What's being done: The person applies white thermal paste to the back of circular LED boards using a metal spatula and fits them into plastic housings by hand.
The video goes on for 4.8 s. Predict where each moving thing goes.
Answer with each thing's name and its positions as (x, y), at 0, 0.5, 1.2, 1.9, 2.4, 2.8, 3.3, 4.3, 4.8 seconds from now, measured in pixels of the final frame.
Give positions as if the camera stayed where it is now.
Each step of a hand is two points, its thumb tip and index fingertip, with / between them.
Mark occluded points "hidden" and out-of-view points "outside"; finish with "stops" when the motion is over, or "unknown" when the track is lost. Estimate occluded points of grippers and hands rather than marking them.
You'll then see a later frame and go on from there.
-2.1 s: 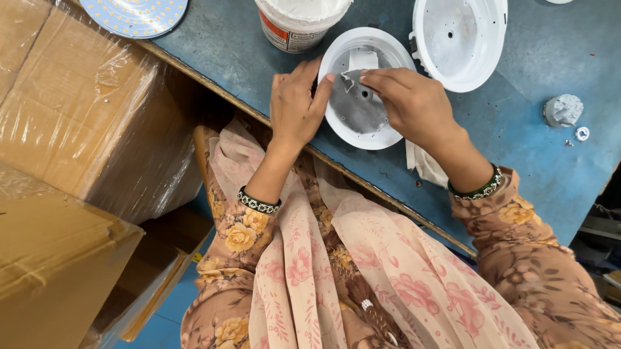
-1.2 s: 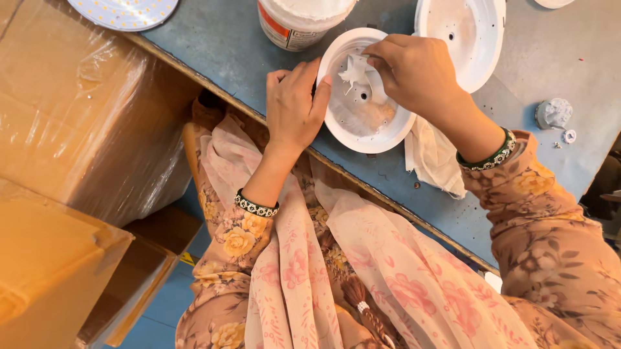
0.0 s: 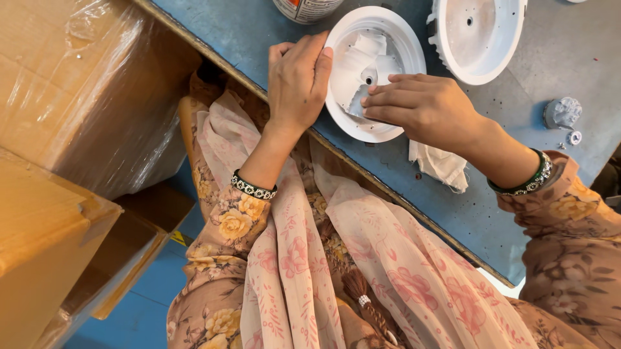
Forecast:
metal spatula: (361, 101) (384, 108) (392, 66) (399, 53) (365, 68) (397, 79) (382, 107) (463, 61) (445, 83)
white round plastic housing: (373, 75) (374, 75) (376, 69) (379, 65) (374, 65) (379, 66) stops
left hand: (328, 49)/(329, 36) (320, 52)/(326, 37) (337, 49)/(336, 29) (342, 47)/(338, 24) (341, 48)/(337, 25) (341, 48)/(337, 25) (339, 48)/(334, 26) (318, 51)/(307, 31) unknown
right hand: (390, 108)/(367, 108) (416, 117)/(392, 117) (402, 77)/(398, 67) (414, 61)/(407, 51) (379, 68)/(375, 60) (408, 82)/(402, 74) (403, 101)/(394, 92) (456, 61)/(459, 49) (448, 82)/(448, 70)

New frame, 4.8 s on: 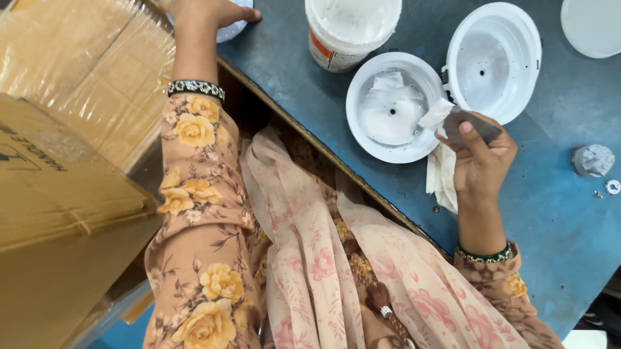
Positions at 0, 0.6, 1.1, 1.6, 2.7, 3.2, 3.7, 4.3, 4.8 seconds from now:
metal spatula: (464, 125) (460, 123) (392, 138) (378, 139) (403, 100) (391, 109) (382, 126) (420, 135) (368, 149)
circular LED board: (202, 37) (194, 38) (352, 123) (356, 122) (376, 148) (374, 145) (371, 139) (352, 134) (346, 136)
right hand: (467, 124)/(467, 114) (466, 121)/(465, 112) (410, 148)/(402, 137) (401, 148)/(391, 138) (411, 102)/(403, 92) (401, 112)/(392, 99) (402, 135)/(393, 121) (439, 144)/(435, 135) (389, 164)/(377, 157)

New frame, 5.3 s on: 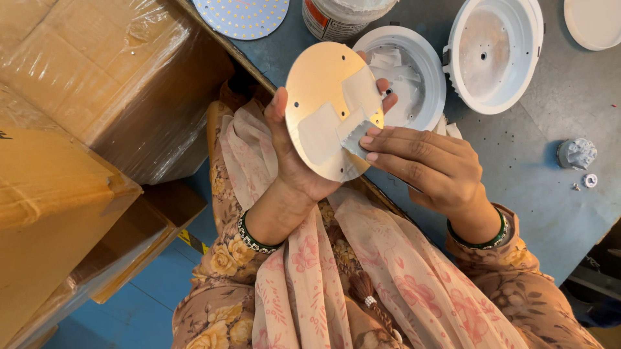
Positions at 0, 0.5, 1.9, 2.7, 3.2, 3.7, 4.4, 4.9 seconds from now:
metal spatula: (359, 139) (367, 146) (404, 101) (364, 109) (364, 132) (352, 147) (390, 108) (372, 137)
circular LED board: (334, 111) (319, 98) (362, 115) (355, 114) (352, 114) (347, 109) (353, 123) (347, 117)
left hand: (271, 92)/(355, 67) (252, 85)/(325, 50) (363, 165)/(348, 55) (349, 155)/(336, 51) (328, 143)/(341, 55) (314, 124)/(337, 60) (312, 136)/(367, 64) (298, 128)/(359, 56)
right hand: (394, 151)/(374, 149) (403, 156)/(382, 152) (398, 100)/(402, 86) (383, 124)/(378, 107) (375, 141)/(371, 132) (385, 165)/(371, 153) (403, 110)/(391, 96) (396, 151)/(389, 140)

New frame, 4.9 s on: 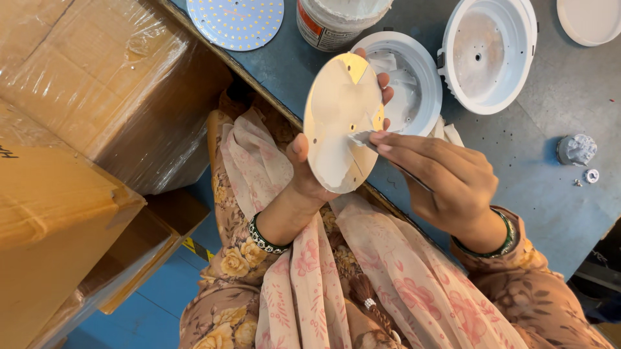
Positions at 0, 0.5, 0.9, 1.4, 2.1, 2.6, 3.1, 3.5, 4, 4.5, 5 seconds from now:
metal spatula: (369, 142) (366, 173) (418, 117) (395, 111) (392, 118) (408, 131) (346, 149) (346, 174) (349, 160) (348, 182) (368, 106)
circular LED board: (343, 123) (314, 96) (329, 118) (346, 135) (352, 135) (332, 125) (318, 104) (302, 103) (302, 103) (293, 105) (323, 131)
left hand: (295, 137)/(353, 62) (266, 108)/(313, 51) (277, 145)/(341, 55) (324, 198)/(350, 75) (341, 208)/(351, 79) (289, 161)/(344, 63) (272, 121)/(315, 55) (256, 121)/(290, 55) (242, 119)/(298, 56) (227, 122)/(287, 50) (275, 178)/(330, 59)
right hand: (394, 155)/(386, 146) (405, 174)/(391, 171) (421, 120)/(420, 108) (392, 109)/(393, 93) (386, 118)/(389, 99) (407, 132)/(408, 118) (378, 156)/(362, 152) (376, 180)/(366, 175) (381, 170)/(368, 164) (390, 185)/(368, 179) (387, 115)/(382, 107)

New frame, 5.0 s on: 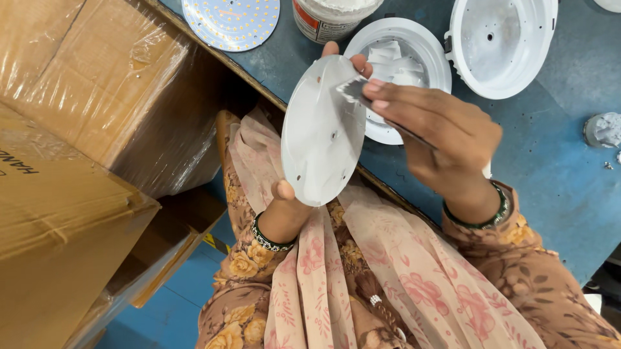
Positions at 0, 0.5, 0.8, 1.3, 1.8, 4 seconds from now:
metal spatula: (369, 101) (361, 146) (353, 144) (466, 109) (515, 138) (435, 136)
circular LED board: (324, 130) (300, 113) (297, 112) (358, 83) (393, 87) hidden
left hand: (275, 183)/(329, 53) (230, 135)/(321, 47) (221, 120)/(314, 56) (351, 117)/(378, 23) (399, 145)/(402, 57) outside
right hand: (390, 108)/(383, 102) (381, 155)/(372, 148) (368, 159)/(364, 150) (484, 118)/(484, 110) (520, 141)/(519, 134) (450, 139)/(448, 131)

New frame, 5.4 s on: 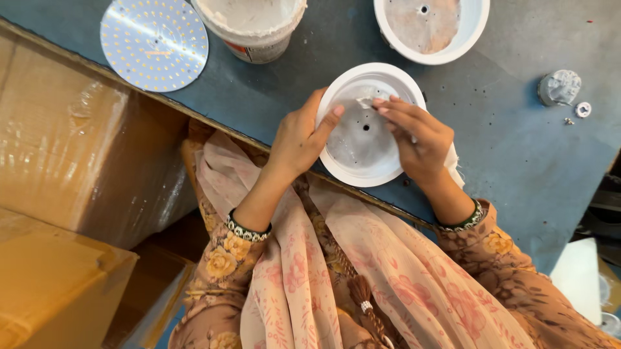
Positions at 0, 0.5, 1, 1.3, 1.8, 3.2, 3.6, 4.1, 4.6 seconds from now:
metal spatula: (373, 104) (352, 106) (377, 107) (358, 96) (388, 114) (373, 119) (346, 100) (350, 147) (390, 144)
left hand: (338, 101)/(335, 84) (330, 105)/(332, 88) (326, 102)/(331, 87) (328, 102)/(331, 85) (325, 106)/(330, 88) (323, 101)/(331, 85) (326, 99)/(336, 79) (322, 98)/(332, 79) (318, 98)/(328, 81)
right hand: (386, 119)/(383, 107) (364, 132)/(346, 118) (396, 124)/(380, 116) (376, 110)/(358, 103) (413, 126)/(394, 126) (393, 131)/(382, 123) (357, 110)/(350, 103) (375, 169)/(353, 161) (412, 155)/(389, 153)

